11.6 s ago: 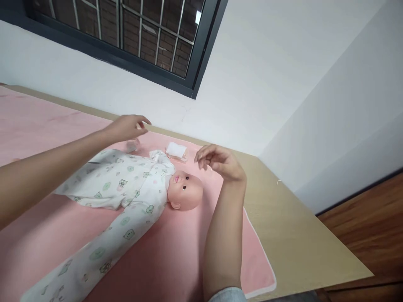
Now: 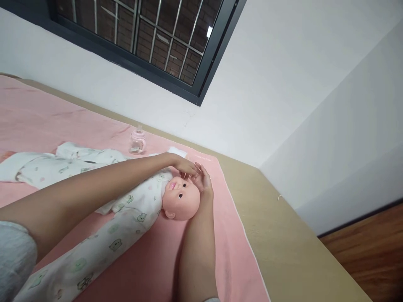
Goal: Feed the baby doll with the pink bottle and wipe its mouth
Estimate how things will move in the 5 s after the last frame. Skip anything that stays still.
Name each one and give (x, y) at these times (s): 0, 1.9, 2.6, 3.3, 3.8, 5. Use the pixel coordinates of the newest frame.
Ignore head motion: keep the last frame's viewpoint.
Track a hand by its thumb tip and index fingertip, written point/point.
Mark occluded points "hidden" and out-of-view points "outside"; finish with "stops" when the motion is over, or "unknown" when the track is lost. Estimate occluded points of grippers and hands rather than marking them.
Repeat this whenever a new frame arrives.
white folded wipe: (178, 152) (178, 152) (189, 155) (179, 149) (158, 188) (170, 179)
left hand: (193, 177)/(191, 181) (144, 155)/(148, 152) (170, 153)/(174, 135) (178, 136)/(179, 136) (166, 184)/(160, 179) (165, 169)/(163, 171)
right hand: (200, 165)/(197, 164) (186, 158)/(182, 155) (191, 147)/(193, 145) (178, 141)/(186, 127) (186, 149)/(187, 147) (192, 170)/(192, 168)

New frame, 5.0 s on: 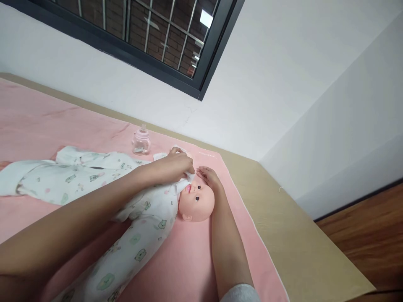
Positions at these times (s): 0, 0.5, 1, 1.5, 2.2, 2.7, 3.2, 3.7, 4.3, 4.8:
white folded wipe: (183, 181) (183, 188) (183, 183) (180, 179) (180, 183) (182, 180) (183, 190) (186, 183) (191, 162) (190, 159)
left hand: (178, 172)/(178, 174) (183, 181)/(183, 186) (180, 174)/(179, 173) (178, 171)/(176, 176) (178, 177)/(174, 178) (178, 171)/(177, 176) (184, 181)/(181, 186) (182, 174)/(179, 175) (180, 157)/(187, 160) (175, 150)/(180, 147)
right hand: (200, 168)/(200, 167) (200, 169)/(200, 167) (200, 169)/(200, 167) (200, 169)/(200, 167) (200, 169)/(200, 167) (200, 169)/(200, 167) (200, 169)/(200, 168) (200, 169)/(200, 167) (199, 154)/(194, 142) (198, 155)/(199, 148)

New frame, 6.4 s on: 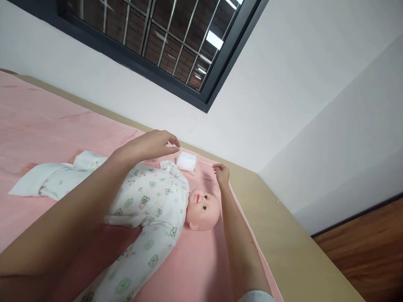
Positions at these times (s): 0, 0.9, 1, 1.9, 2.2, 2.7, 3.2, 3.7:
pink baby bottle: (153, 150) (153, 150) (154, 150) (204, 161) (202, 162) (203, 163) (220, 178) (216, 183)
clear plastic bottle cap: hidden (217, 185) (218, 185) (235, 154) (220, 155) (219, 154) (232, 170) (223, 175)
left hand: (179, 149)/(177, 150) (153, 148)/(148, 134) (154, 150)/(150, 138) (200, 165)/(201, 136) (203, 168)/(202, 137) (202, 168)/(205, 139) (159, 132)/(153, 122) (157, 133)/(152, 127)
right hand: (216, 168)/(213, 166) (216, 186)/(221, 181) (216, 186)/(221, 181) (229, 152)/(236, 142) (210, 155)/(218, 141) (203, 155)/(221, 142) (224, 170)/(236, 163) (219, 176)/(226, 167)

